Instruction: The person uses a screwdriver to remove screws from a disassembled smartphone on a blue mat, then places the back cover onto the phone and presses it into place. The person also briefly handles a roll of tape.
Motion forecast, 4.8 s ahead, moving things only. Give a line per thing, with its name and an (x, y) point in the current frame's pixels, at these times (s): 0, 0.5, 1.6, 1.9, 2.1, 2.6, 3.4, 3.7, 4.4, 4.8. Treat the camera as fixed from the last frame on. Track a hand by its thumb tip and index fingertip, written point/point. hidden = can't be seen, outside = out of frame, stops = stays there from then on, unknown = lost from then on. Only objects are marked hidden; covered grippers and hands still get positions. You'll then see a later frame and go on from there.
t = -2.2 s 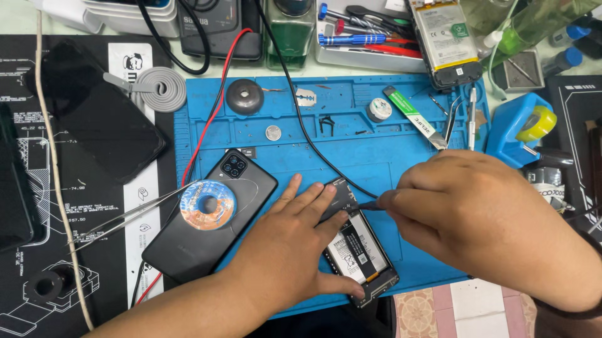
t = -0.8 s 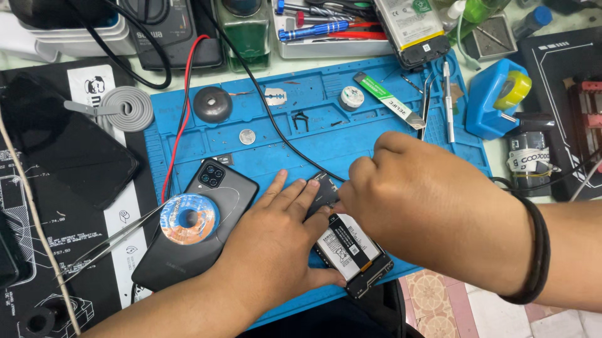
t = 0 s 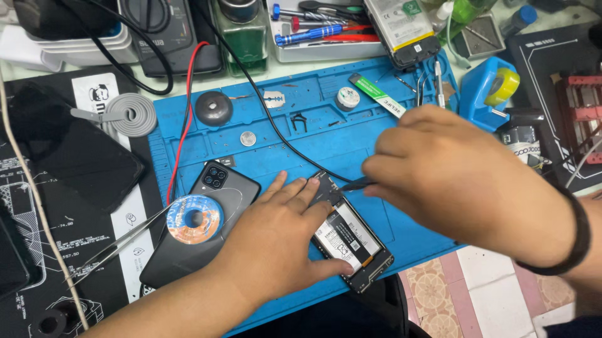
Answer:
silver and black precision screwdriver: (361, 183) (406, 220) (414, 259) (409, 257) (403, 258) (392, 253) (384, 153) (361, 147) hidden hidden
left hand: (346, 272)/(328, 200) (346, 243)/(345, 225) (367, 293)/(360, 281) (367, 294)/(361, 280) (365, 291)/(356, 282) (351, 285)/(346, 277) (385, 261)/(342, 184) (383, 256)/(338, 183) (382, 262)/(336, 183) (383, 264)/(336, 182)
right hand: (374, 201)/(381, 179) (415, 238)/(424, 210) (426, 262)/(421, 250) (422, 260)/(415, 248) (418, 257)/(406, 250) (406, 257)/(398, 246) (400, 159)/(401, 146) (379, 154)/(390, 146) (356, 156)/(370, 133) (362, 148)/(372, 135)

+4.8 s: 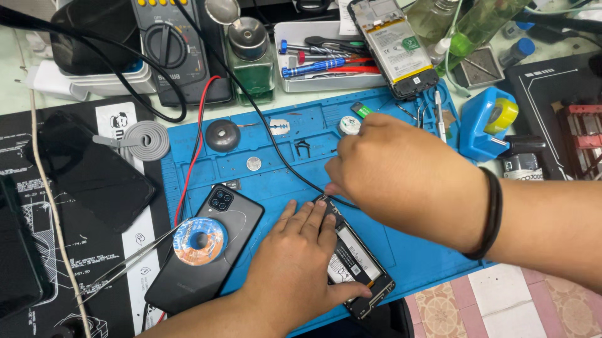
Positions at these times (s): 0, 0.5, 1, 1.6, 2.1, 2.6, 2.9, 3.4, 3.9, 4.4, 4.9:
silver and black precision screwdriver: hidden hidden (373, 190) (412, 268) (406, 272) (395, 279) (400, 220) (328, 210) hidden hidden hidden
left hand: (367, 300)/(325, 216) (367, 303)/(326, 215) (346, 252)/(323, 225) (353, 287)/(351, 271) (351, 296)/(345, 285) (351, 304)/(340, 277) (338, 289)/(297, 232) (341, 290)/(295, 232) (338, 294)/(294, 237) (345, 298)/(292, 223) (342, 313)/(292, 223)
right hand: (345, 190)/(355, 177) (356, 190)/(350, 181) (378, 200)/(398, 187) (425, 268)/(428, 262) (419, 278)/(418, 262) (410, 293)/(415, 266) (412, 231)/(415, 210) (343, 214)/(355, 208) (331, 222)/(334, 211) (314, 221)/(321, 202) (322, 209)/(333, 196)

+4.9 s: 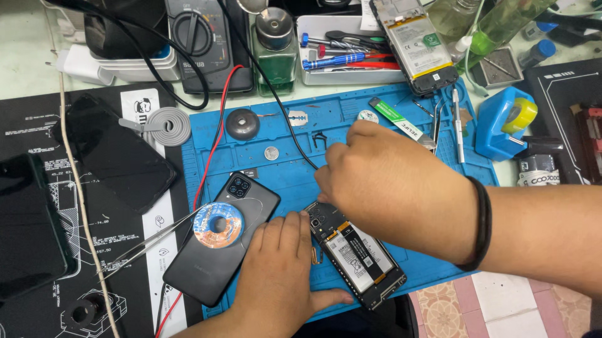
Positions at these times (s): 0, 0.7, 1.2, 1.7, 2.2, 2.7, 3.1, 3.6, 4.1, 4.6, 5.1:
silver and black precision screwdriver: hidden hidden (353, 206) (390, 262) (384, 273) (391, 227) (324, 206) hidden hidden hidden hidden
left hand: (350, 309)/(302, 216) (345, 310)/(301, 215) (333, 280)/(299, 217) (336, 291)/(334, 278) (335, 303)/(331, 293) (342, 295)/(272, 205) (351, 303)/(282, 212) (352, 301)/(287, 210) (348, 294)/(275, 213) stops
right hand: (336, 201)/(347, 188) (338, 205)/(345, 194) (360, 221)/(369, 201) (404, 273)/(409, 253) (396, 276)/(393, 264) (409, 245)/(412, 226) (337, 219)/(344, 210) (333, 213)/(310, 205) (336, 206)/(325, 201) (324, 210)/(323, 204) (327, 214)/(324, 209)

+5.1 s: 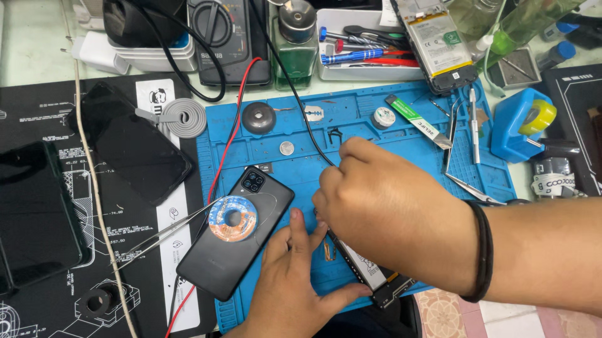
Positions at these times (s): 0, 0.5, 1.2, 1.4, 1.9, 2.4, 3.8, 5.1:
silver and black precision screwdriver: hidden (380, 217) (394, 264) (390, 259) (391, 257) (395, 260) (392, 259) (359, 241)
left hand: (364, 297)/(287, 211) (326, 273)/(297, 232) (343, 290)/(340, 274) (336, 276)/(333, 265) (337, 269)/(332, 262) (345, 278)/(338, 269) (334, 278)/(328, 271) (356, 315)/(327, 232)
right hand: (347, 214)/(345, 209) (392, 224)/(403, 211) (411, 256)/(416, 262) (408, 247)/(409, 263) (404, 254)/(408, 259) (407, 266)/(410, 252) (411, 263)/(417, 253) (377, 248)/(389, 245)

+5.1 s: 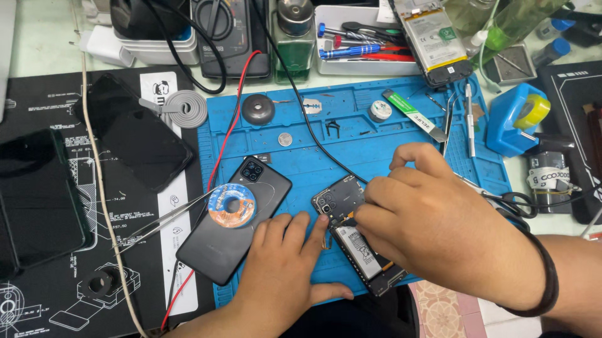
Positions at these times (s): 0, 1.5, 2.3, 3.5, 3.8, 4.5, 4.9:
silver and black precision screwdriver: (350, 223) hidden hidden (389, 248) (404, 255) (408, 259) (399, 271)
left hand: (348, 301)/(321, 219) (344, 298)/(319, 219) (347, 296)/(319, 221) (340, 265)/(339, 241) (353, 274)/(351, 252) (353, 267)/(344, 256) (353, 291)/(344, 281)
right hand: (367, 230)/(378, 226) (359, 228)/(352, 220) (362, 245)/(358, 221) (407, 262)/(421, 248) (419, 270)/(434, 259) (413, 271)/(424, 250) (408, 281)/(412, 264)

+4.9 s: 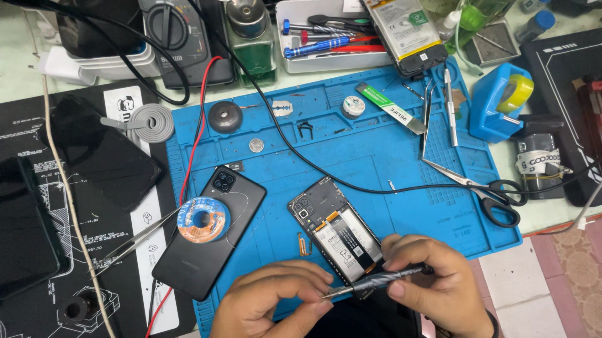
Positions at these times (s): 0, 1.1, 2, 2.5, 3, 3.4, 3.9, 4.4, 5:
silver and black precision screwdriver: (378, 281) (414, 265) (373, 220) (352, 197) (377, 182) (394, 172) (412, 162) stops
left hand: (328, 306)/(318, 297) (347, 320)/(328, 263) (350, 282)/(331, 201) (351, 288)/(329, 203) (348, 290)/(329, 200) (352, 291)/(332, 200) (318, 335)/(291, 273) (324, 306)/(280, 241) (305, 291)/(277, 230)
right hand: (390, 289)/(394, 270) (425, 270)/(429, 250) (377, 206)/(374, 202) (362, 210)/(380, 189) (357, 205)/(370, 190) (371, 210)/(367, 200) (422, 171)/(425, 161) (385, 235)/(389, 226) (308, 265)/(324, 251)

